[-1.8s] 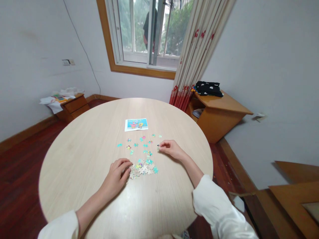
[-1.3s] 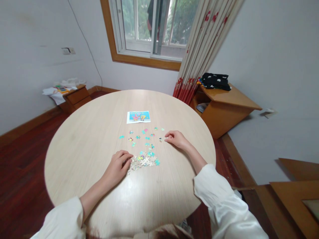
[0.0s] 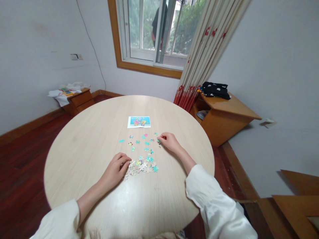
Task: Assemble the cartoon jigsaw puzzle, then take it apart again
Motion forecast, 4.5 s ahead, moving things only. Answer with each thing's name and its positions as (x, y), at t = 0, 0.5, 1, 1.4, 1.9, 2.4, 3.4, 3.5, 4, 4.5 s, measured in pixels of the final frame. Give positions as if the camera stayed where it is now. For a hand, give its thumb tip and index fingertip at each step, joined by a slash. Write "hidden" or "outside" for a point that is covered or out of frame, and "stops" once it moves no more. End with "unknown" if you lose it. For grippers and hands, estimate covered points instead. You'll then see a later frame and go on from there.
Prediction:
pale green puzzle piece: (158, 138) (160, 139) (164, 146) stops
turquoise puzzle piece: hidden hidden (130, 162) (127, 154) (125, 152) stops
turquoise puzzle piece: hidden hidden hidden (142, 159) (143, 155) (139, 149) stops
turquoise puzzle piece: hidden hidden hidden hidden hidden hidden (142, 171) (143, 171) (161, 158) (160, 158)
left hand: (129, 162)/(132, 162) (127, 159)/(130, 159) (131, 162)/(133, 161) (127, 151)/(128, 157) (124, 150)/(122, 156) (132, 161)/(132, 160) (113, 159)/(114, 162) (113, 162)/(115, 163) (114, 162)/(118, 161) (124, 162)/(128, 162)
right hand: (158, 138)/(160, 142) (160, 138)/(162, 141) (145, 156)/(145, 157) (143, 160)/(142, 159) (143, 155)/(143, 155) (141, 150)/(140, 153) (141, 172)/(142, 172) (144, 169)/(144, 171) (162, 158)/(162, 161) (162, 158)/(161, 161)

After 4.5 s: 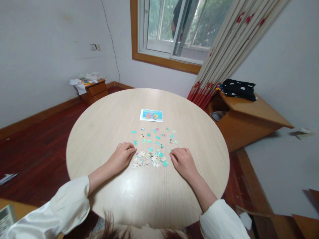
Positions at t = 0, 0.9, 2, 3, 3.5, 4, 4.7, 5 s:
pink and purple puzzle piece: (136, 150) (122, 147) stops
turquoise and yellow puzzle piece: hidden hidden (142, 154) (130, 137) stops
left hand: (134, 151)/(137, 152) (118, 138)/(120, 139) (140, 157)/(142, 155) (128, 133)/(127, 136) (129, 135)/(129, 135) (130, 138)/(130, 139) (141, 153)/(143, 154) (142, 148)/(142, 151)
right hand: (172, 153)/(170, 156) (175, 152)/(171, 152) (157, 157)/(154, 155) (154, 159)/(153, 159) (164, 144)/(163, 148) (164, 138)/(165, 142) (159, 143)/(159, 145) (153, 156)/(153, 152)

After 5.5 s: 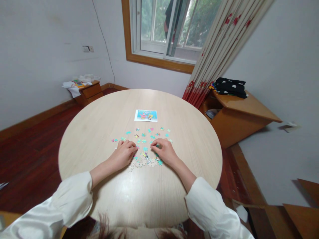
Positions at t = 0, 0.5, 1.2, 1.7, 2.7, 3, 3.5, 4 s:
turquoise puzzle piece: hidden hidden (134, 163) (130, 153) (126, 152) stops
white and green puzzle piece: hidden hidden hidden hidden (155, 142) (171, 142) (170, 145) hidden
left hand: (134, 151)/(137, 153) (134, 157)/(135, 159) (132, 166)/(135, 165) (128, 153)/(131, 154) (122, 157)/(124, 159) (120, 167)/(125, 163) (128, 163)/(132, 161) (141, 166)/(142, 162)
right hand: (151, 147)/(150, 148) (150, 150)/(151, 153) (142, 160)/(142, 159) (141, 158)/(143, 161) (156, 142)/(154, 145) (172, 140)/(170, 142) (172, 143)/(169, 141) (160, 155)/(159, 155)

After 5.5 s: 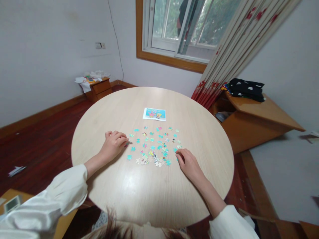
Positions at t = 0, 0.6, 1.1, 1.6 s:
left hand: (126, 140)/(128, 142) (131, 143)/(135, 142) (145, 163)/(147, 161) (146, 162)/(146, 163)
right hand: (178, 154)/(175, 155) (177, 154)/(174, 155) (159, 164)/(157, 164) (182, 151)/(181, 150)

